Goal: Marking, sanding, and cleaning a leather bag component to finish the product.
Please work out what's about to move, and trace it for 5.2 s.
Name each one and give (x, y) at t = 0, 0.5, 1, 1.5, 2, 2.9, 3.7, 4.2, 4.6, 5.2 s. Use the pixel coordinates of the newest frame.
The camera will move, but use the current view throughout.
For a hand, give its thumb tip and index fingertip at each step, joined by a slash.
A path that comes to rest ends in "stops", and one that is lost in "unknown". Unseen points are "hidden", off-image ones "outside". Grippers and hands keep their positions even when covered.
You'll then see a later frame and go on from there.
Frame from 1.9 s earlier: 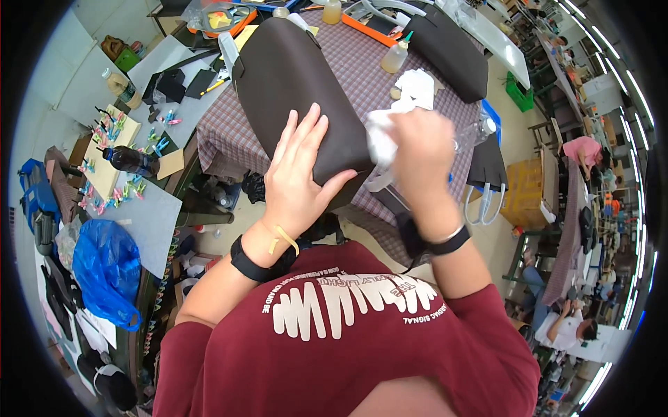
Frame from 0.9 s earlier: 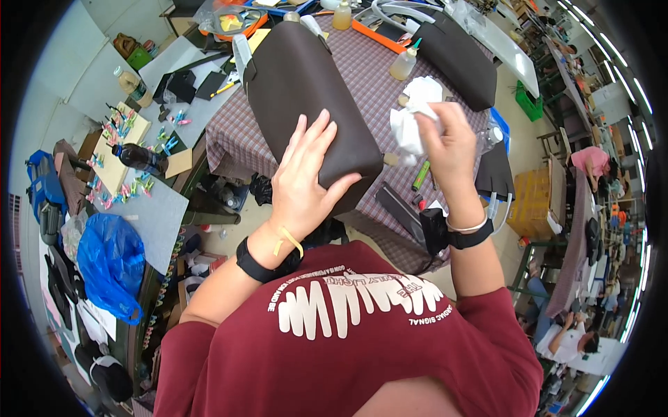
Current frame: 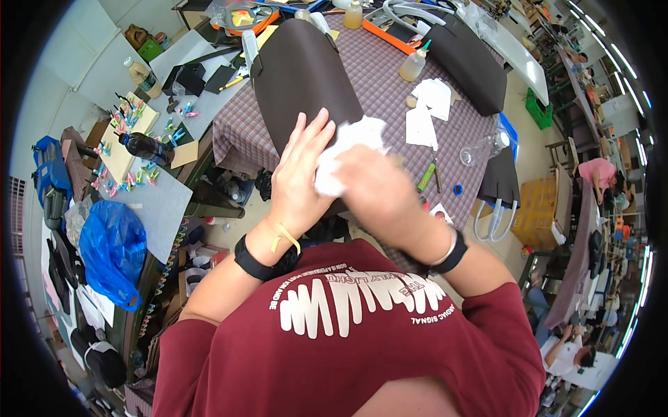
white wiping cloth: (347, 149) (350, 147) (358, 143) (374, 130) (368, 140) (431, 137) (358, 161) (355, 165) (426, 130) (348, 152)
left hand: (343, 173)/(330, 124) (341, 175)/(329, 126) (345, 174)/(333, 124) (345, 173)/(333, 124) (343, 172)/(337, 125) (350, 180)/(334, 124) (343, 176)/(339, 123) (344, 172)/(343, 122) (355, 179)/(340, 122) (347, 173)/(341, 122)
right hand: (348, 181)/(343, 169) (347, 187)/(338, 169) (365, 164)/(360, 148) (367, 166)/(361, 151) (363, 170)/(359, 159) (437, 129)/(434, 115) (364, 182)/(358, 167) (362, 178)/(357, 163) (441, 121)/(439, 108) (359, 179)/(352, 165)

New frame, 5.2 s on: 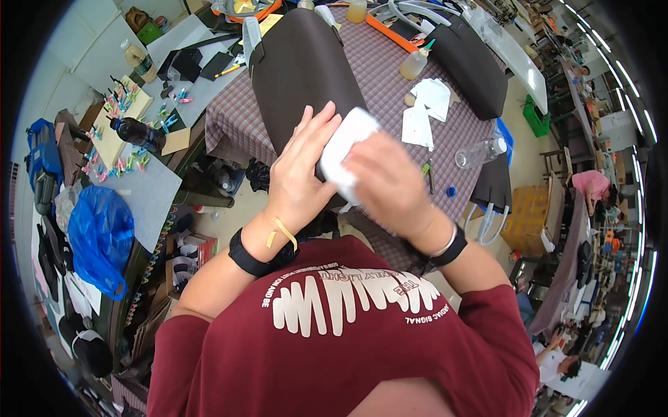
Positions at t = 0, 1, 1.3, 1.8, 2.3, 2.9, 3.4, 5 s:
dark brown leather bag: (309, 96) (304, 95) (315, 93) (319, 99) (332, 99) (327, 127) (329, 121) (332, 369)
white wiping cloth: (344, 148) (354, 158) (414, 121) (382, 100) stops
left hand: (342, 170)/(340, 117) (343, 170)/(342, 121) (354, 173)/(342, 116) (348, 179)/(339, 116) (361, 188)/(318, 110) (345, 255)/(344, 195) (320, 172)/(313, 87) (271, 376)/(287, 346)
right hand: (355, 178)/(348, 163) (361, 181)/(353, 169) (429, 115)/(430, 109) (337, 273)/(324, 265) (399, 125)/(373, 110) (410, 191)/(381, 161) (349, 190)/(436, 163) (409, 373)/(444, 366)

